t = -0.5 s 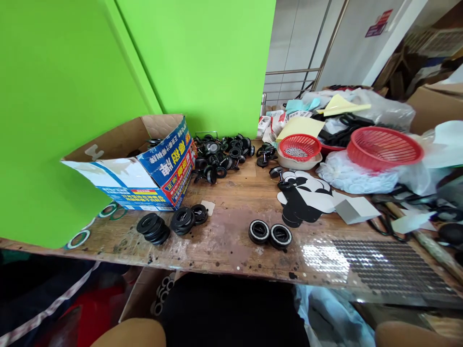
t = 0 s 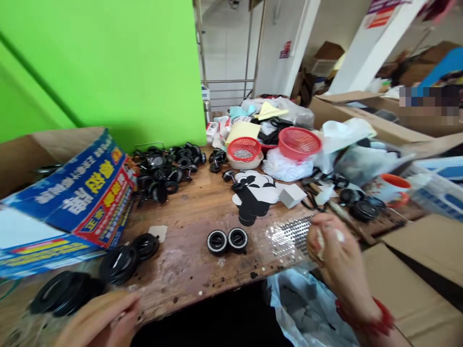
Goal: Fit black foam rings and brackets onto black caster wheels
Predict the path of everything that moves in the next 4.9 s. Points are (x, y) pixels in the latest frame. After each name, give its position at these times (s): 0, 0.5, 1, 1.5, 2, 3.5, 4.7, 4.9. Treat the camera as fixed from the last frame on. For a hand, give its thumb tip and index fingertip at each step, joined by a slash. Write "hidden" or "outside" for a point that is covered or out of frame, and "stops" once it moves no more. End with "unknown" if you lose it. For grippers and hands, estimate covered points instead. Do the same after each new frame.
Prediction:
black foam ring: hidden (190, 280) (201, 276) (193, 277) (194, 279) (171, 313) (195, 260) (195, 259)
black caster wheel with white rim: (217, 242) (217, 242) (217, 241) (202, 244) (203, 245) (198, 247) (192, 265) (192, 264)
crumpled white tissue: (329, 236) (289, 261) (318, 203) hidden hidden hidden hidden hidden
right hand: (321, 223)/(312, 224) (287, 249)/(282, 251) (314, 208)/(311, 199) (261, 217)/(258, 220) (250, 210)/(253, 205) (185, 306)/(184, 318) (200, 254)/(203, 259) (199, 254)/(203, 259)

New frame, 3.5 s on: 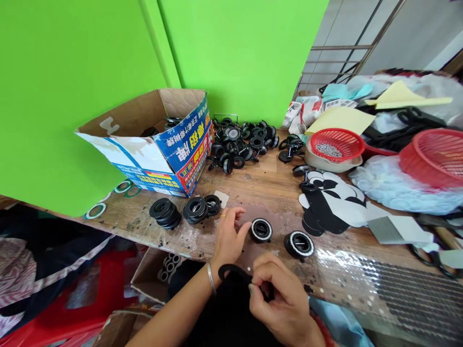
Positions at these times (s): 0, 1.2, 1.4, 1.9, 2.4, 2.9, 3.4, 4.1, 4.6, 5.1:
black foam ring: (236, 276) (250, 238) (250, 237) (249, 238) (248, 237) (248, 239) (196, 236) stops
black caster wheel with white rim: (260, 230) (249, 242) (249, 241) (248, 241) (248, 240) (248, 242) (196, 238) (192, 235) stops
tall stack of black wheels: (165, 213) (165, 213) (165, 213) (165, 213) (165, 213) (165, 213) (165, 213) (168, 211) (106, 166) (134, 127)
short stack of black wheels: (195, 209) (195, 209) (195, 209) (195, 209) (195, 209) (195, 209) (195, 209) (198, 209) (204, 190) (147, 107)
left hand: (247, 223)/(245, 214) (241, 233)/(238, 237) (241, 233)/(238, 236) (242, 233)/(238, 238) (245, 233)/(241, 232) (254, 231)/(245, 232) (197, 236)/(191, 236) (172, 219)/(169, 198) (116, 167)/(87, 146) (120, 104)/(106, 91)
right hand: (254, 281)/(256, 292) (259, 237)/(259, 242) (258, 237)/(259, 242) (258, 237)/(260, 242) (257, 240)/(262, 245) (243, 222)/(254, 233) (250, 245)/(254, 250) (197, 221)/(189, 199) (195, 191)/(203, 175) (125, 103)/(147, 93)

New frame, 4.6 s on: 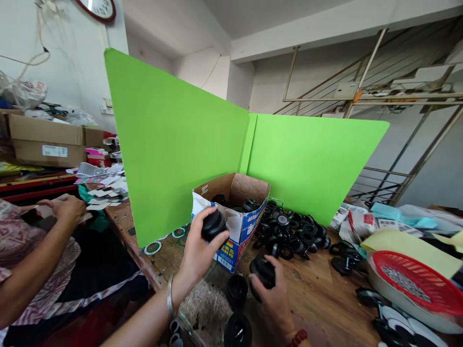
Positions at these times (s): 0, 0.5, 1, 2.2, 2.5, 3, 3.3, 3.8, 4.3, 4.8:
black caster wheel with white rim: outside outside outside outside outside outside outside outside (274, 322) (281, 328)
tall stack of black wheels: (213, 225) (225, 198) hidden hidden hidden hidden hidden hidden hidden hidden
short stack of black wheels: (263, 274) (240, 190) hidden hidden hidden hidden hidden hidden hidden hidden
black caster bracket: (367, 297) (367, 297) (367, 297) (367, 297) (367, 297) (367, 297) (367, 297) (367, 297) (368, 296) (335, 323)
left hand: (225, 231)/(214, 210) (228, 185)/(224, 177) outside/(258, 338) (238, 234)/(242, 222) outside outside outside outside (276, 332)/(265, 303) (284, 346)/(274, 299)
right hand: (254, 270)/(263, 256) (231, 185)/(242, 181) (238, 298)/(230, 283) (312, 261)/(306, 261) outside outside outside outside (376, 306)/(374, 310) (342, 338)/(338, 338)

